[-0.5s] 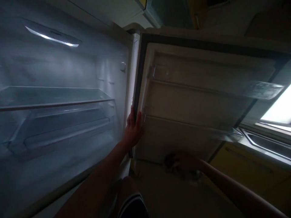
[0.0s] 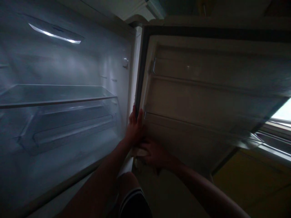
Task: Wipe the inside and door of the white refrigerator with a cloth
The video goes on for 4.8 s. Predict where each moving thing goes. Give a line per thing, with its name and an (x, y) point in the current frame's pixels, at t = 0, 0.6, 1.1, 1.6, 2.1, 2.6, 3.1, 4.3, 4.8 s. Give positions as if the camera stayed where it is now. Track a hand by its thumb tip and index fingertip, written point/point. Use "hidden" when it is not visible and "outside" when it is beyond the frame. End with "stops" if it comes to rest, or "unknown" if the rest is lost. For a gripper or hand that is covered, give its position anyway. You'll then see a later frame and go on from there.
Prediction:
patterned cleaning cloth: (144, 154) (169, 169) (164, 166) (155, 163) (191, 175) (145, 162) (173, 171) (165, 155) (182, 136)
white refrigerator door: (202, 99) (202, 99) (202, 98) (200, 99) (203, 97) (199, 101) (199, 100) (191, 96) (195, 97)
left hand: (143, 125)/(141, 110) (143, 125)/(142, 110) (143, 125)/(142, 111) (144, 124)/(142, 111) (143, 125)/(141, 110) (143, 124)/(140, 109) (143, 124)/(140, 109) (160, 163)/(154, 154) (158, 169)/(151, 161)
right hand: (139, 160)/(136, 149) (176, 188)/(167, 176) (170, 175)/(165, 159) (149, 167)/(150, 157) (199, 183)/(193, 174) (137, 156)/(137, 154) (178, 168)/(170, 162) (167, 151)/(160, 151) (188, 139)/(188, 130)

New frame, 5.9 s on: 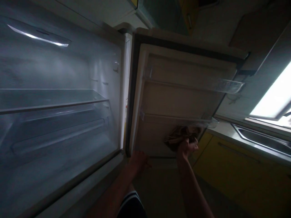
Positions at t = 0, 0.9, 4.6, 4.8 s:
patterned cleaning cloth: (181, 137) (151, 141) (174, 143) (163, 141)
right hand: (180, 135)/(186, 128) (147, 145)/(141, 144) (178, 146)/(175, 139) (166, 140)/(164, 134)

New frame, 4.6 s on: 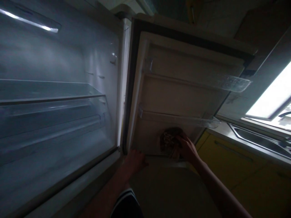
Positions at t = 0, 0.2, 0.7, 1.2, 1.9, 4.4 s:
patterned cleaning cloth: (171, 142) (160, 139) (136, 146) (145, 158) (149, 162) (166, 160)
white refrigerator door: (182, 96) (180, 95) (189, 98) (192, 101) (191, 98) (188, 101)
left hand: (147, 164)/(142, 162) (148, 164)/(142, 161) (145, 169)/(145, 150) (145, 168)/(145, 158) (144, 171)/(142, 162) (147, 167)/(141, 163)
right hand: (175, 144)/(173, 138) (163, 138)/(161, 133) (136, 146)/(134, 134) (146, 156)/(143, 157) (153, 162)/(141, 157) (168, 157)/(159, 154)

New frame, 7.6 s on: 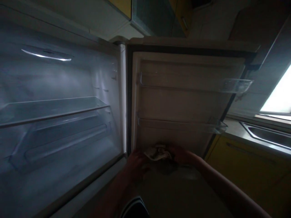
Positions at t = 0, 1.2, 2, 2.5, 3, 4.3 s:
patterned cleaning cloth: hidden (168, 181) (191, 184) (172, 176) (150, 167) (137, 180)
white refrigerator door: (182, 103) (186, 102) (187, 102) (186, 102) (187, 100) (185, 102)
left hand: (149, 171)/(150, 162) (145, 172)/(149, 157) (152, 172)/(148, 170) (149, 188)/(148, 172) (149, 181)/(146, 160) (132, 173)/(137, 167)

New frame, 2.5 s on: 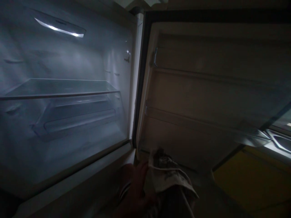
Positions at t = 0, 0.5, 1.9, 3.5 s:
patterned cleaning cloth: (175, 169) (154, 156) (139, 165) (134, 146)
left hand: (151, 176)/(151, 161) (152, 169)/(151, 150) (135, 158)/(141, 154) (132, 161)/(133, 151)

